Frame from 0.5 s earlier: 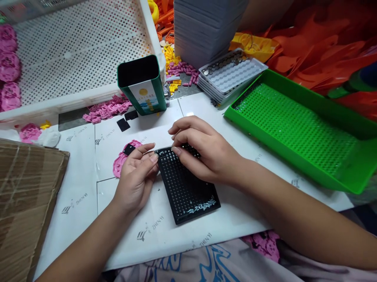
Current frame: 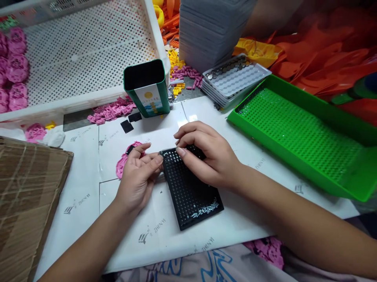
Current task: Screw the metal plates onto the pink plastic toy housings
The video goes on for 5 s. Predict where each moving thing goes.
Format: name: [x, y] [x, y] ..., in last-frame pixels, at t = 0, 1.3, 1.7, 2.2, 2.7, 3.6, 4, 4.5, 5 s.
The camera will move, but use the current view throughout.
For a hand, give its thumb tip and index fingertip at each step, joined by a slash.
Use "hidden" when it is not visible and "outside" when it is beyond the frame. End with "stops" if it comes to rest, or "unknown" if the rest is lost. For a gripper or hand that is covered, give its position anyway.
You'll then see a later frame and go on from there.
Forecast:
black perforated screw tray: [190, 187] [192, 191] [192, 191] [195, 194] [194, 192] [198, 197] [196, 192] [195, 193] [192, 189]
left hand: [165, 156]/[148, 146] [170, 160]/[154, 149] [169, 160]/[154, 149] [173, 161]/[156, 149] [170, 161]/[155, 149] [174, 163]/[158, 149] [171, 162]/[156, 149] [168, 161]/[161, 151] [166, 161]/[158, 150]
right hand: [181, 151]/[179, 154] [181, 155]/[176, 161] [179, 157]/[175, 162] [177, 157]/[172, 162] [179, 161]/[173, 165] [174, 161]/[172, 165] [181, 161]/[178, 166] [177, 161]/[172, 166] [182, 162]/[177, 165]

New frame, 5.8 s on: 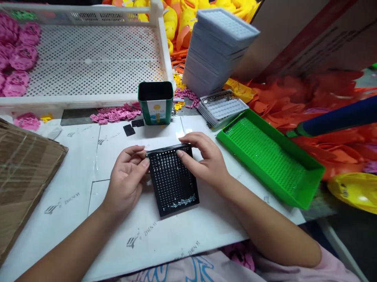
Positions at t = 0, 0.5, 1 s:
right hand: [180, 152]/[178, 144] [186, 150]/[179, 143] [187, 155]/[178, 144]

